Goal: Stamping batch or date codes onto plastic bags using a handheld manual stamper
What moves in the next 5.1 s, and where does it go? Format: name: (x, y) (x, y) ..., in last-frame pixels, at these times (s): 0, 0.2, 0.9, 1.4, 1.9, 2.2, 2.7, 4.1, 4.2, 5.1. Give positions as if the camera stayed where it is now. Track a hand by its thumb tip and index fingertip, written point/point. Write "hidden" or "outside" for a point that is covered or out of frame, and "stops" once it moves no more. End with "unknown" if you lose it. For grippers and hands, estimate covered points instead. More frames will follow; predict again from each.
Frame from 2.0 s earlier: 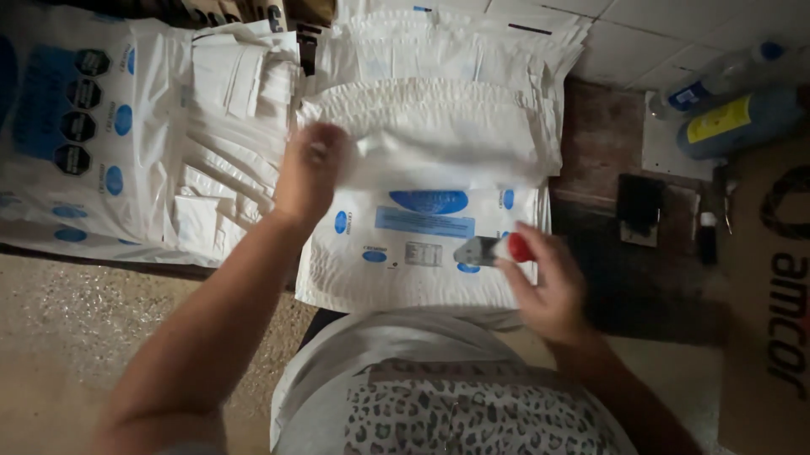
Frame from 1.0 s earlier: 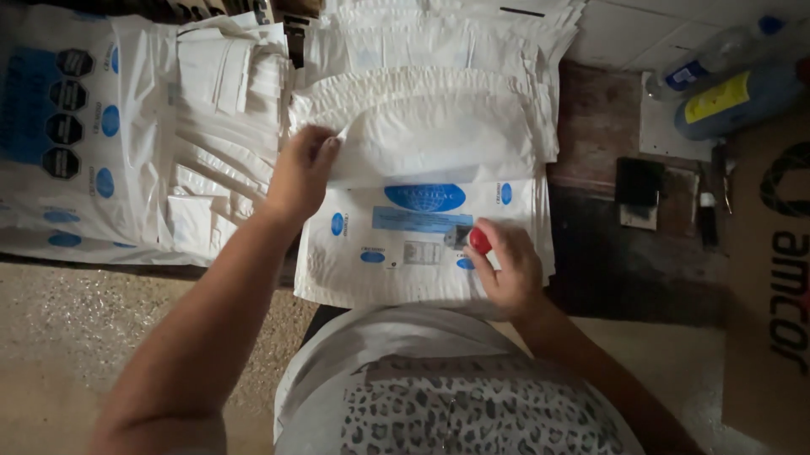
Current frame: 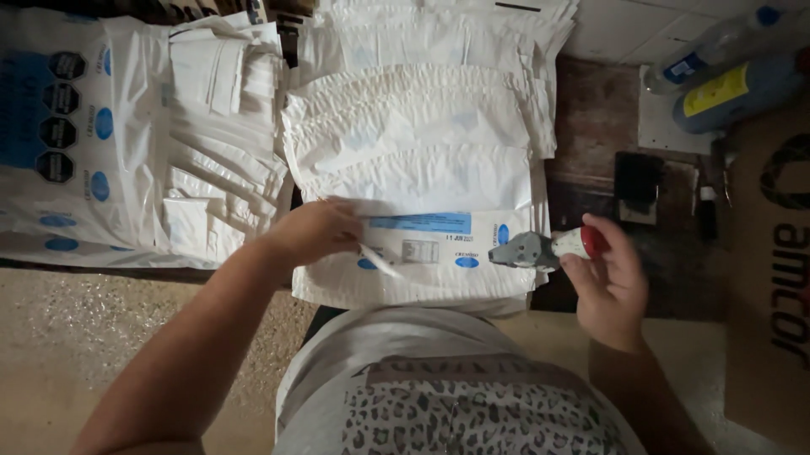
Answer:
red-handled date stamper: (547, 248) (508, 257) (666, 175) (669, 182) (633, 191) (475, 252) (567, 242) (529, 227) (541, 237) (513, 221)
white printed plastic bag: (424, 246) (438, 202) (427, 156) hidden hidden hidden hidden hidden hidden hidden
white printed plastic bag: hidden (417, 254) (423, 237) (442, 147) (442, 123) (423, 138) (423, 138) hidden hidden hidden
white printed plastic bag: hidden hidden hidden hidden hidden hidden hidden (419, 236) (422, 239) (418, 166)
left hand: (360, 249)/(356, 239) (357, 195)/(351, 196) (357, 267)/(362, 258) (347, 151)/(342, 161) (380, 226)/(386, 172) (333, 287)/(352, 255) (339, 280)/(354, 250) (354, 269)/(356, 261) (355, 261)/(358, 259) (358, 269)/(355, 257)
right hand: (567, 259)/(591, 221) (518, 269)/(540, 231) (678, 187)/(716, 158) (684, 189)/(706, 158) (641, 202)/(674, 175) (476, 265)/(486, 232) (581, 254)/(614, 220) (540, 237)/(566, 202) (555, 245)/(582, 209) (525, 229)/(544, 195)

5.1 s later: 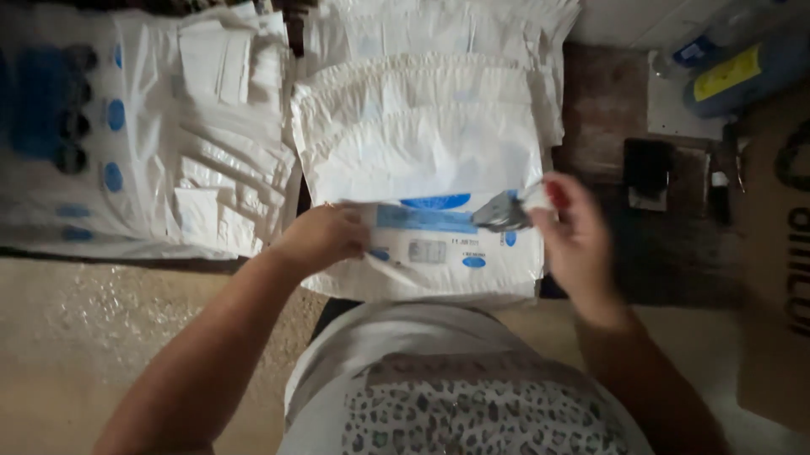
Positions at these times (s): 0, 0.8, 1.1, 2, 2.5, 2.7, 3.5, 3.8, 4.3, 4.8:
red-handled date stamper: (519, 206) (477, 236) (528, 204) (573, 175) (681, 164) (684, 164) (483, 227) (558, 206) (496, 239) (548, 196)
white printed plastic bag: (428, 236) (437, 149) (437, 149) hidden hidden hidden hidden hidden hidden hidden
white printed plastic bag: hidden (432, 232) (431, 232) (434, 149) (434, 149) hidden hidden hidden hidden hidden
white printed plastic bag: hidden hidden hidden (433, 229) (433, 234) (449, 203) (432, 148) (432, 148) hidden hidden
white printed plastic bag: hidden hidden hidden hidden hidden (453, 226) (453, 226) (439, 222) (442, 127) (435, 141)
left hand: (364, 257)/(362, 245) (374, 240)/(375, 214) (359, 252)/(363, 238) (358, 272)/(369, 245) (362, 232)/(361, 233) (363, 180)/(360, 188) (345, 272)/(360, 239) (358, 244)/(357, 241) (345, 147)/(314, 117) (370, 248)/(371, 238)
right hand: (531, 214)/(551, 180) (473, 247)/(487, 215) (541, 211)/(560, 178) (590, 183)/(613, 151) (698, 172)/(718, 139) (698, 172)/(720, 139) (483, 239)/(492, 209) (574, 216)/(602, 181) (494, 257)/(509, 225) (562, 207)/(588, 168)

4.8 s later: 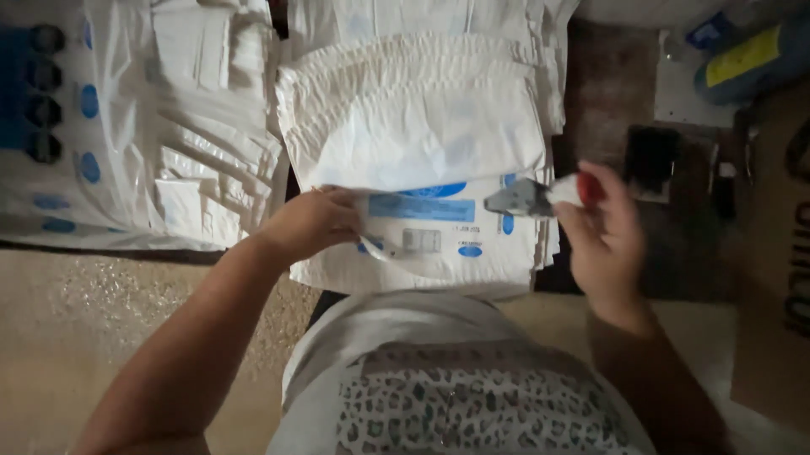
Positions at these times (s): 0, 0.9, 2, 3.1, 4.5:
red-handled date stamper: (542, 196) (530, 202) (710, 153) (494, 239) (516, 221)
white printed plastic bag: (423, 227) (423, 145) hidden hidden hidden
white printed plastic bag: hidden (422, 232) (423, 148) hidden hidden
white printed plastic bag: hidden hidden (418, 233) (433, 140) hidden
left hand: (361, 249)/(362, 238) (358, 248)/(356, 240) (345, 262)/(347, 259) (318, 138)/(302, 118) (354, 274)/(350, 261)
right hand: (556, 207)/(583, 167) (546, 209)/(570, 171) (725, 162)/(764, 129) (496, 249)/(512, 209) (526, 230)/(545, 194)

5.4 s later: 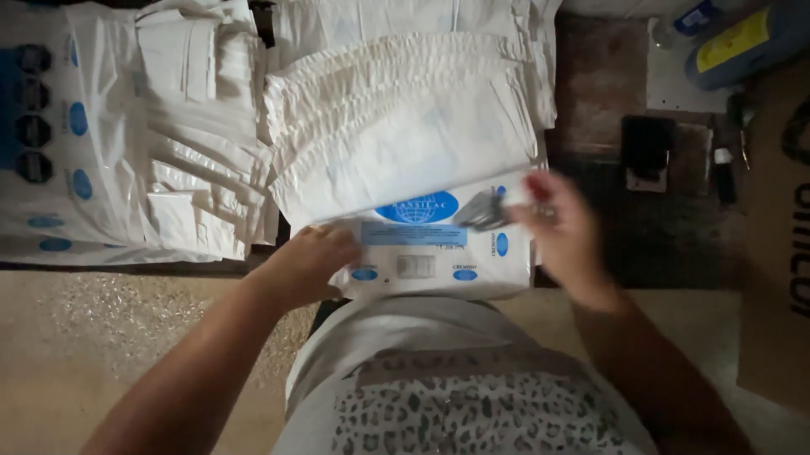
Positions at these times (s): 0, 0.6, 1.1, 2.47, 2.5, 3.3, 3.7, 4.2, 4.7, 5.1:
red-handled date stamper: (504, 202) (683, 150) (688, 139) (491, 259) (483, 258) (515, 280) (448, 259) (520, 271) (537, 293) (537, 286)
white printed plastic bag: (414, 240) (416, 238) (428, 164) hidden hidden hidden hidden hidden hidden hidden
white printed plastic bag: hidden hidden (411, 242) (418, 143) (409, 137) (397, 140) hidden hidden hidden hidden
white printed plastic bag: hidden hidden hidden (394, 237) (394, 237) (409, 219) (399, 142) (388, 148) (388, 148) hidden
white printed plastic bag: hidden hidden hidden hidden hidden (331, 256) (331, 256) (384, 245) (393, 243) (422, 205)
left hand: (341, 295)/(358, 261) (334, 259)/(347, 254) (310, 165)/(307, 173) (301, 141)/(304, 138) (296, 138)/(288, 127) (335, 214)/(347, 202) (343, 210)/(339, 170) (331, 273)/(337, 259) (326, 275)/(330, 269) (322, 188)/(325, 182)
right hand: (515, 211)/(535, 176) (702, 157)/(728, 124) (702, 145)/(737, 112) (503, 271)/(531, 243) (491, 271)/(518, 243) (525, 293)/(566, 264) (441, 270)/(458, 248) (534, 285)/(569, 258) (550, 311)/(588, 287) (549, 301)/(588, 273)

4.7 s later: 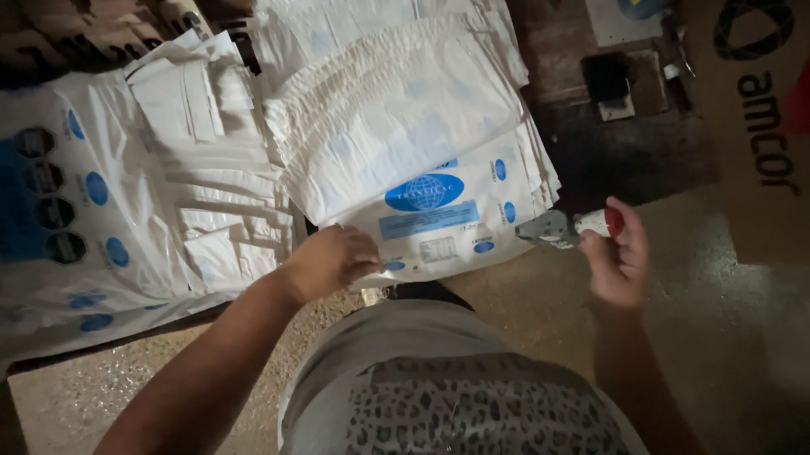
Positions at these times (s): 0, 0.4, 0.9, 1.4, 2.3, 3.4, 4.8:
red-handled date stamper: (570, 227) (570, 220) (495, 159) (540, 117) (654, 64) (559, 165) (508, 135)
white printed plastic bag: (430, 224) (442, 185) (402, 116) (398, 125) (398, 125) (398, 125) hidden
white printed plastic bag: hidden hidden (432, 191) (432, 191) (432, 191) (442, 166) hidden
left hand: (380, 271)/(380, 265) (354, 193)/(353, 188) (301, 93)/(294, 96) (647, 362)/(711, 326) (415, 228)/(415, 208) (400, 178)/(400, 177) (427, 214)/(439, 191)
right hand: (586, 239)/(612, 207) (585, 229)/(611, 194) (499, 171)/(508, 138) (556, 113)/(565, 78) (663, 69)/(675, 37) (576, 166)/(590, 128) (518, 140)/(526, 105)

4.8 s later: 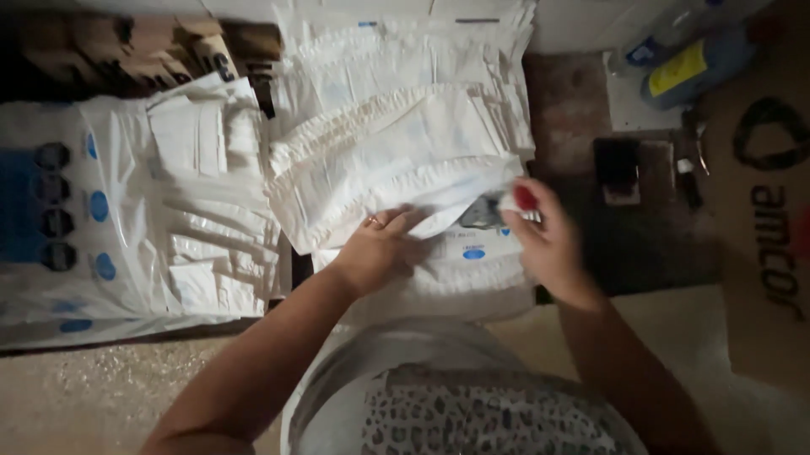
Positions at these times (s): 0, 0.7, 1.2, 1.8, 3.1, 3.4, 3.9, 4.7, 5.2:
red-handled date stamper: (499, 206) (471, 216) (548, 215) (473, 229) (649, 154) (599, 174) (498, 218) (508, 220) (474, 260)
white printed plastic bag: hidden hidden (446, 234) (446, 177) hidden hidden hidden hidden hidden
white printed plastic bag: hidden hidden hidden hidden (458, 237) (458, 237) (442, 242) (440, 190) hidden
white printed plastic bag: hidden hidden hidden hidden hidden hidden hidden (441, 241) (450, 183)
left hand: (410, 265)/(425, 244) (422, 252)/(420, 242) (418, 250)/(420, 239) (408, 198)/(404, 193) (409, 202)/(402, 190) (426, 250)/(438, 209) (402, 271)/(400, 258) (411, 279)/(418, 265) (405, 219)/(405, 214)
right hand: (507, 213)/(520, 181) (470, 226)/(480, 194) (564, 225)/(591, 190) (476, 241)/(489, 211) (656, 160)/(682, 134) (613, 181)/(638, 151) (502, 229)/(519, 195) (516, 228)/(535, 195) (469, 266)/(481, 244)

